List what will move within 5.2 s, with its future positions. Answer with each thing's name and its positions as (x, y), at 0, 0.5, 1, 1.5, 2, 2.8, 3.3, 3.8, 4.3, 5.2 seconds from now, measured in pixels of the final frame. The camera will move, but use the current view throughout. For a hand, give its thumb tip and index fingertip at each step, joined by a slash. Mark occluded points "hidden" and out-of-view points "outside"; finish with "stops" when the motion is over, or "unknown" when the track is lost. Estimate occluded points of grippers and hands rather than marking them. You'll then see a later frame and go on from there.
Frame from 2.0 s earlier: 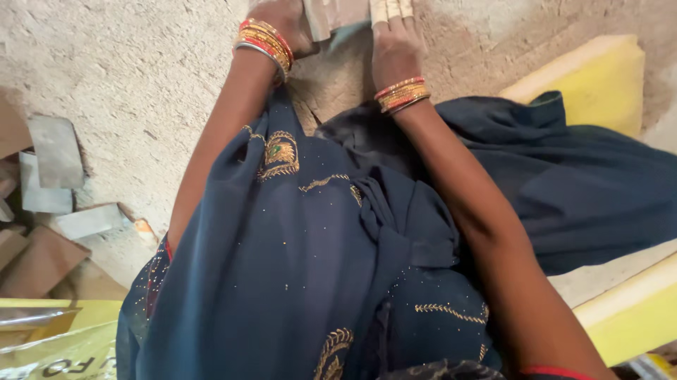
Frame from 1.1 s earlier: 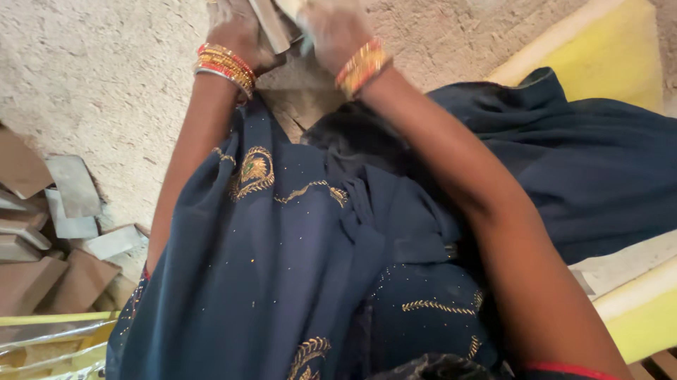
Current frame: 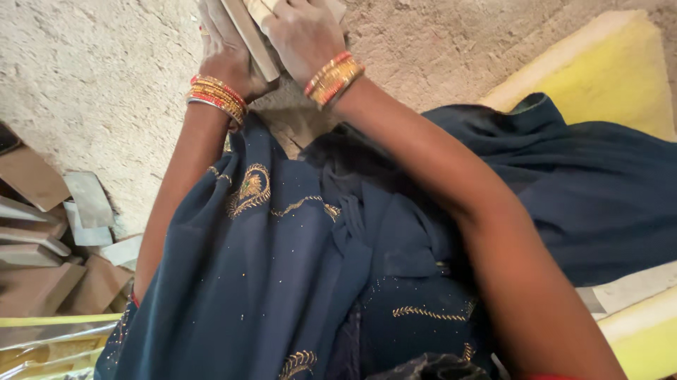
brown L-shaped wooden piece: (256, 38) (258, 37) (269, 39) (295, 30) (294, 44) (268, 46) (269, 49) (269, 49) (279, 41) (285, 27)
grey sanding block: (333, 11) (341, 33) (349, 52) (323, 48) (319, 44) (354, 46) (357, 62) (356, 61) (353, 66) (350, 6)
left hand: (279, 80)/(250, 56) (279, 85)/(248, 57) (285, 75)/(252, 24) (290, 77)/(258, 40) (297, 71)/(266, 53) (280, 71)/(249, 47) (280, 71)/(250, 44) (278, 72)/(248, 48) (286, 71)/(253, 49) (292, 70)/(260, 30)
right hand: (276, 42)/(276, 37) (274, 39)/(270, 19) (289, 65)/(267, 24) (333, 93)/(312, 67) (323, 85)/(313, 53) (305, 82)/(300, 63) (300, 81)/(287, 52) (307, 89)/(298, 64) (305, 77)/(286, 49) (295, 32)/(299, 26)

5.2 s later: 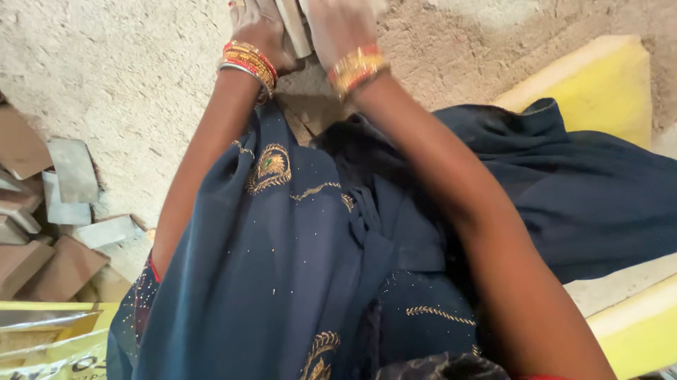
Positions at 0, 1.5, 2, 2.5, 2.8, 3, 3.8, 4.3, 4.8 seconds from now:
brown L-shaped wooden piece: (297, 25) outside outside outside outside outside outside outside outside
grey sanding block: (372, 8) outside outside (403, 37) (413, 26) (424, 22) outside outside outside
left hand: (300, 67)/(271, 25) (314, 49)/outside (326, 43)/outside outside outside outside outside outside outside
right hand: (317, 26)/(320, 21) outside outside (412, 69)/(410, 17) (426, 31)/(410, 16) (438, 15)/(419, 15) outside outside outside

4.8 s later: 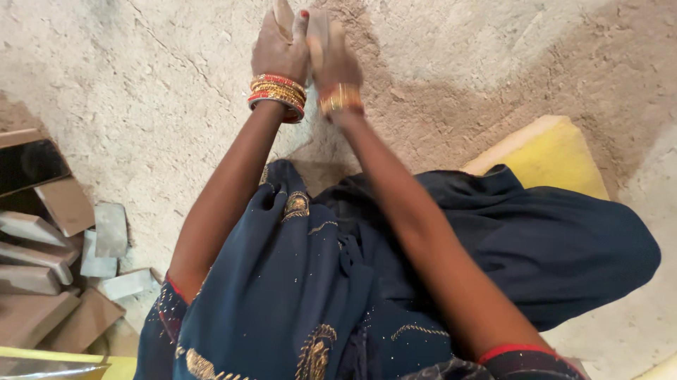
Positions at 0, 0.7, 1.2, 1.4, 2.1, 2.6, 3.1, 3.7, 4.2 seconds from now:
brown L-shaped wooden piece: (286, 17) (306, 10) (297, 51) (292, 57) (285, 57) (282, 60) (284, 62) stops
grey sanding block: (319, 34) (338, 37) (372, 75) (341, 101) (337, 95) (321, 41) (320, 23) (336, 70) (336, 65)
left hand: (305, 13)/(288, 19) (318, 5)/(301, 12) (272, 22)/(270, 22) (283, 47)/(262, 45) (275, 48)/(245, 33) (270, 47)/(243, 40) (275, 50)/(244, 46) (287, 49)/(252, 38) (282, 47)/(248, 36)
right hand: (309, 34)/(329, 30) (328, 45)/(344, 37) (367, 92)/(381, 69) (347, 104)/(340, 79) (343, 91)/(320, 76) (329, 87)/(331, 61) (331, 38)/(331, 37) (350, 98)/(346, 87) (348, 90)/(343, 82)

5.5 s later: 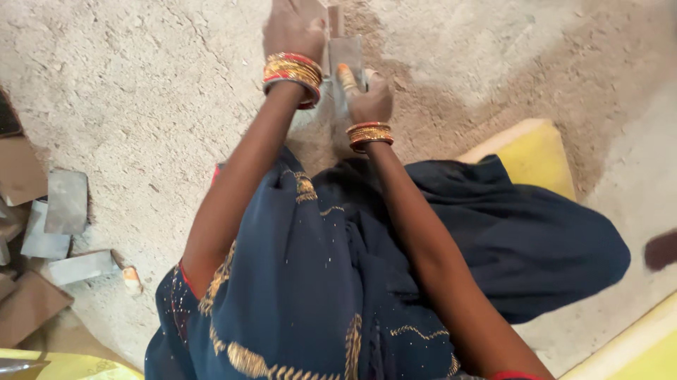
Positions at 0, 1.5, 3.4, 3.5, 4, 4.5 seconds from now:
brown L-shaped wooden piece: (330, 23) (318, 6) (321, 24) (324, 26) (335, 32) (333, 44)
grey sanding block: (345, 80) (345, 2) hidden (342, 46) (358, 94) (359, 22)
left hand: (319, 20)/(294, 7) (323, 26)/(299, 1) (318, 29)/(304, 25) (319, 30)/(308, 34) (318, 29)/(311, 25) (320, 30)/(301, 10)
right hand: (341, 69)/(351, 82) outside/(357, 9) unknown

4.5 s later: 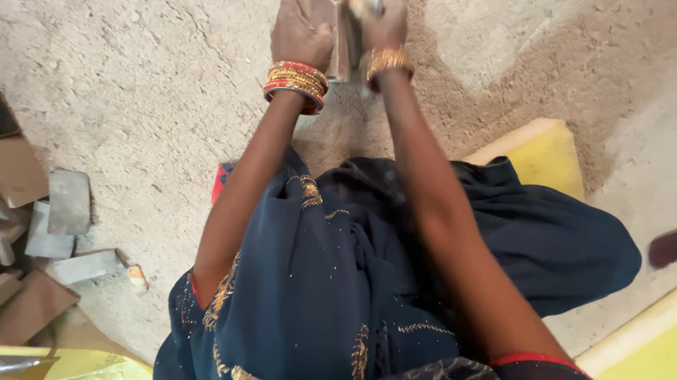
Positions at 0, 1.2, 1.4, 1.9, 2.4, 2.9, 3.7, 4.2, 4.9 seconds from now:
brown L-shaped wooden piece: (338, 37) (336, 11) (345, 17) (345, 17) (344, 14) (341, 27) (303, 37) (314, 42) (337, 21)
grey sanding block: (366, 13) (360, 60) (359, 67) (363, 67) (363, 57) (388, 17) (379, 37) (372, 41) (361, 75)
left hand: (325, 22)/(306, 1) (327, 18)/(323, 20) (331, 19)/(327, 24) (330, 20)/(323, 24) (330, 24)/(323, 17) (328, 18)/(320, 5) (295, 25)/(275, 5) (306, 29)/(281, 20) (332, 31)/(316, 18)
right hand: (351, 4)/(367, 6) outside/(371, 6) (354, 64)/(378, 51) (351, 58)/(372, 57) (353, 51)/(374, 44) (399, 3)/(404, 5) (372, 22)/(380, 13) (363, 24)/(370, 24) (352, 58)/(376, 52)

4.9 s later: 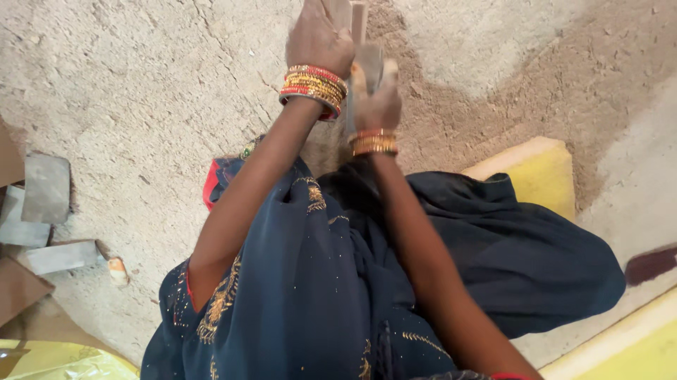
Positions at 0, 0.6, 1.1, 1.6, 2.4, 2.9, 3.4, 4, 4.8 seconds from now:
brown L-shaped wooden piece: (347, 19) (350, 19) (320, 29) (313, 35) (315, 41) (323, 41) (312, 37) (344, 23) (346, 24)
grey sanding block: (366, 76) (363, 74) (360, 89) (363, 78) (362, 87) (360, 35) (367, 27) (376, 16) (352, 66)
left hand: (341, 29)/(325, 14) (338, 21)/(326, 15) (313, 16)/outside (308, 23)/(281, 7) (306, 17)/(287, 21) (319, 18)/(296, 25) (303, 23)/(280, 8) (342, 28)/(322, 12) (339, 20)/(318, 13)
right hand: (358, 59)/(383, 54) (356, 62)/(380, 58) (359, 76)/(365, 76) (354, 52)/(364, 52) (358, 68)/(364, 69) outside/(376, 10) unknown

